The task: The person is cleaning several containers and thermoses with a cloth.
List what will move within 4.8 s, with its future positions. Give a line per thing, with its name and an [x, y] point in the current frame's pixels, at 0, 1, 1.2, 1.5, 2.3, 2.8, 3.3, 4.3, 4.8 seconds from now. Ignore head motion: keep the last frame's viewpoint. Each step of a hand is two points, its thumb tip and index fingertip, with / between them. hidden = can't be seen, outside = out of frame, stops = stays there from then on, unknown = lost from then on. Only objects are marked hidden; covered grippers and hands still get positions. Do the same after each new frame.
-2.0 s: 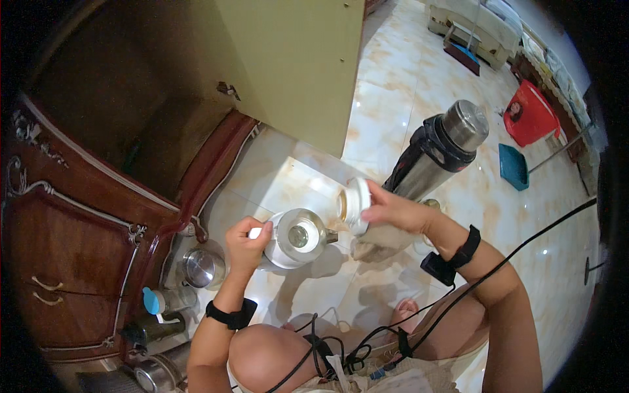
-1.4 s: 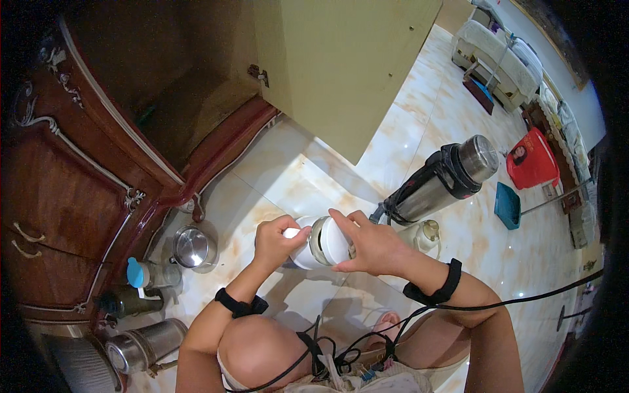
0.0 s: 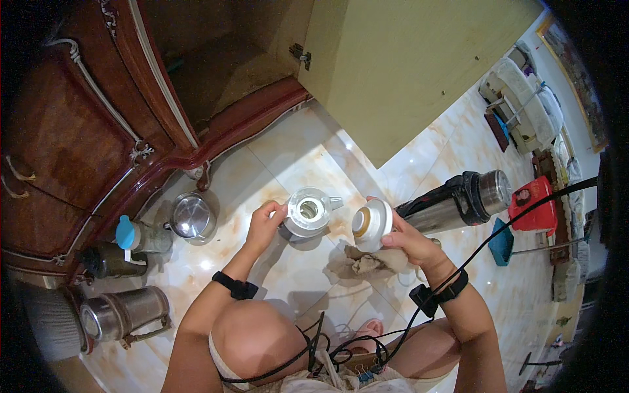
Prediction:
blue and white thermos jug: [306, 215] [311, 229] [314, 233] [292, 221] [294, 226] [294, 226] [274, 216] [265, 169] [276, 160]
white thermos lid: [372, 225] [326, 225] [326, 226] [303, 208] [298, 206] [298, 206] [262, 202] [251, 137] [269, 122]
beige cloth: [371, 261] [345, 260] [347, 254] [349, 247] [355, 229] [357, 219] [350, 224] [361, 198] [349, 153]
left hand: [284, 206]/[282, 215] [319, 256]/[315, 190] [321, 264]/[325, 202] [300, 239]/[284, 186] [292, 212]/[282, 194] [322, 218]/[318, 185] [283, 229]/[275, 188] [273, 176]/[270, 181] [303, 175]/[288, 170]
right hand: [381, 243]/[367, 203] [324, 249]/[324, 201] [325, 249]/[328, 202] [312, 229]/[314, 180] [345, 209]/[356, 189] [364, 193]/[358, 193] [359, 200]/[349, 201] [308, 217]/[342, 188] [353, 149]/[362, 133]

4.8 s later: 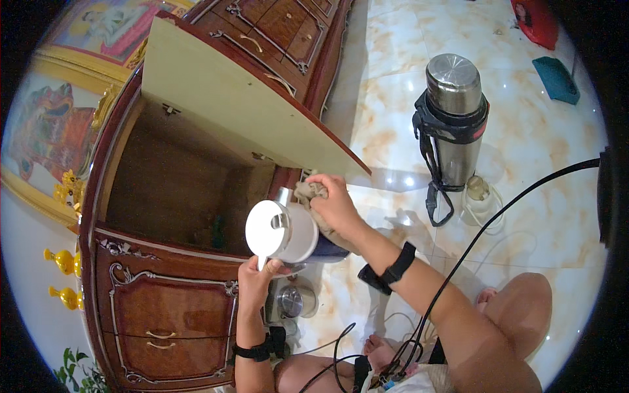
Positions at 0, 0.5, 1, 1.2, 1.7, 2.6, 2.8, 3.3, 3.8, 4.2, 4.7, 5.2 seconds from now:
blue and white thermos jug: [302, 236] [315, 254] [318, 229] [308, 204] [309, 190] [300, 209] [287, 201] [297, 208] [336, 229] [350, 235] [343, 237] [353, 239]
white thermos lid: [266, 228] [262, 238] [256, 235] [248, 222] [242, 214] [262, 212] [251, 206] [255, 218] [308, 222] [329, 229] [332, 231] [335, 231]
beige cloth: [316, 203] [339, 229] [346, 246] [348, 253] [369, 171] [352, 284] [345, 313] [335, 269] [361, 237] [367, 219] [352, 232] [371, 236]
left hand: [278, 257]/[280, 255] [262, 263]/[274, 262] [256, 255]/[266, 266] [253, 241]/[268, 243] [255, 240]/[265, 233] [272, 232]/[280, 234] [263, 224]/[269, 225] [267, 230]/[275, 231] [317, 241]/[318, 244] [334, 251]/[332, 255] [330, 252]/[339, 260] [325, 234]/[311, 228]
right hand: [315, 199]/[312, 181] [322, 219]/[317, 226] [350, 211]/[331, 215] [354, 202]/[333, 205] [374, 160]/[362, 149] [332, 278]/[332, 271] [327, 309]/[329, 305] [324, 260]/[321, 255] [348, 222]/[348, 217] [358, 201]/[358, 189] [348, 244]/[354, 231] [368, 232]/[373, 221]

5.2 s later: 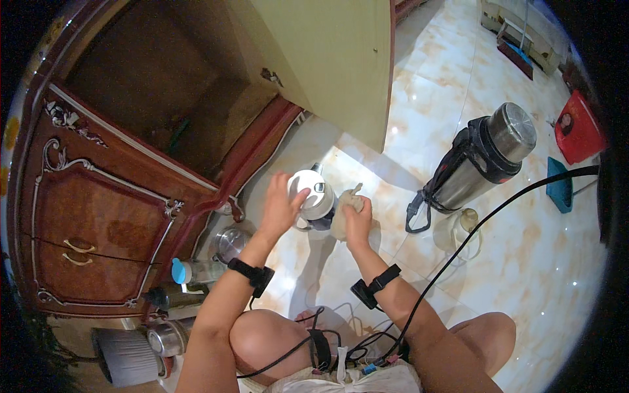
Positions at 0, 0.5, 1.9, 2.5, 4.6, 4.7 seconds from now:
blue and white thermos jug: [317, 204] [310, 202] [325, 205] [322, 207] [316, 220] [312, 220]
white thermos lid: [307, 189] [310, 181] [317, 188] [319, 193] [310, 214] [309, 214]
beige cloth: [345, 211] [316, 200] [345, 236] [339, 238] [344, 219] [338, 222]
left hand: [305, 189]/[290, 176] [306, 186]/[299, 170] [300, 194]/[298, 198] [318, 195]/[309, 174] [314, 211]/[307, 185] [318, 214]/[315, 189]
right hand: [345, 206]/[353, 198] [316, 215]/[319, 200] [346, 222]/[352, 214] [337, 224]/[342, 210] [351, 207]/[358, 204] [342, 215]/[352, 210]

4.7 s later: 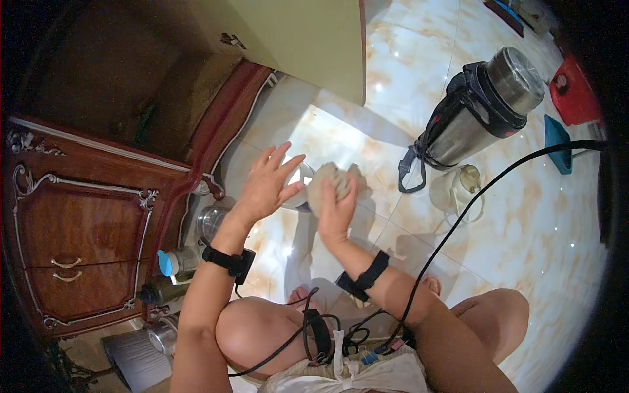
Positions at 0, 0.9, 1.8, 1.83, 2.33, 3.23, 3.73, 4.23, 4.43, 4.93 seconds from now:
blue and white thermos jug: [298, 189] [280, 182] [289, 193] [285, 193] [289, 192] [286, 192] [287, 195] [290, 185] [302, 192] [282, 194]
white thermos lid: [293, 183] [272, 173] [264, 188] [261, 189] [264, 188] [263, 189] [269, 189] [284, 180] [300, 175] [267, 191]
beige cloth: [327, 188] [298, 180] [314, 203] [308, 204] [319, 195] [306, 219] [326, 170] [320, 152] [336, 173] [308, 209]
left hand: [303, 182]/[297, 153] [271, 164]/[263, 157] [255, 159]/[252, 164] [254, 159]/[251, 164] [256, 161]/[253, 171] [254, 160]/[251, 172] [255, 163]/[254, 175] [268, 167]/[265, 175] [279, 154]/[280, 165] [259, 168]/[255, 174]
right hand: [331, 180]/[341, 174] [288, 176]/[296, 168] [308, 205]/[317, 199] [310, 201]/[319, 197] [321, 186]/[330, 181] [290, 225]/[294, 213] [353, 148]/[330, 147] [336, 150]/[318, 149] [336, 160]/[330, 154] [308, 194]/[313, 182]

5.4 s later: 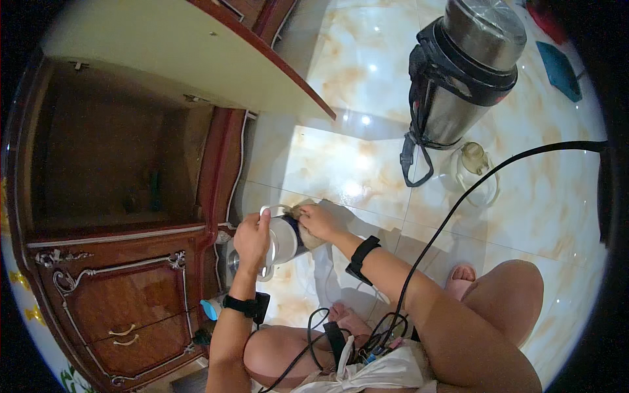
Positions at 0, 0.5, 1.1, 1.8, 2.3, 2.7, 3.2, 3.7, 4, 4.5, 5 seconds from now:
blue and white thermos jug: [285, 239] [279, 248] [290, 250] [298, 257] [276, 256] [260, 236] [262, 244] [225, 251] [228, 251] [233, 251] [239, 251]
white thermos lid: [265, 242] [262, 248] [261, 266] [260, 296] [220, 300] [220, 284] [215, 294] hidden hidden hidden hidden
beige cloth: [306, 228] [283, 223] [336, 249] [324, 191] [338, 200] [320, 175] [329, 197] [302, 240] [267, 266] [277, 262] [269, 173]
left hand: [266, 212]/[261, 221] [271, 221]/[268, 223] [283, 217]/[269, 205] [278, 240]/[270, 230] [192, 239]/[213, 238] [195, 229]/[211, 228] [186, 245]/[203, 243] [181, 248]/[202, 218] unknown
right hand: [298, 217]/[297, 213] [282, 212]/[279, 200] [326, 242]/[332, 239] [325, 188]/[321, 179] [319, 176]/[307, 186] [316, 162]/[310, 163] [313, 179]/[311, 180] [252, 223]/[246, 206] [231, 250]/[222, 218] [240, 234]/[230, 215] [266, 192]/[264, 172]

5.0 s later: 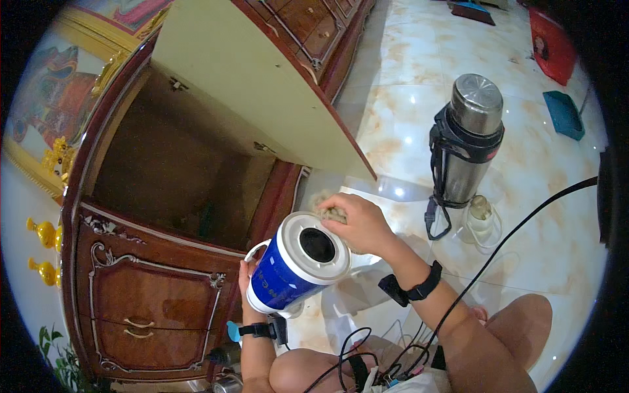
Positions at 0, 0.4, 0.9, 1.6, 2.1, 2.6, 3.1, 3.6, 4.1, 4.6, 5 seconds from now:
blue and white thermos jug: [295, 265] [303, 277] [307, 278] [310, 259] [290, 287] [358, 261] [380, 250] stops
white thermos lid: hidden hidden hidden [263, 296] [272, 299] [358, 251] [375, 235] stops
beige cloth: [330, 209] [312, 219] [338, 236] [375, 255] [403, 248] [404, 196] [422, 179] [365, 198] [333, 229] [345, 224] [346, 256]
left hand: [240, 259]/[260, 254] [249, 260]/[271, 261] [256, 258]/[266, 271] [247, 255]/[267, 254] [307, 254]/[306, 258] [390, 222]/[379, 225] [412, 209]/[397, 209] outside/[293, 383] outside unknown
right hand: [326, 222]/[326, 209] [320, 236]/[314, 228] [324, 238]/[317, 230] [356, 242]/[361, 241] [396, 225]/[389, 229] [416, 169]/[412, 167] [440, 155]/[429, 150] [376, 171]/[368, 169] [340, 200]/[336, 203] [356, 192]/[333, 200] [345, 239]/[328, 240]

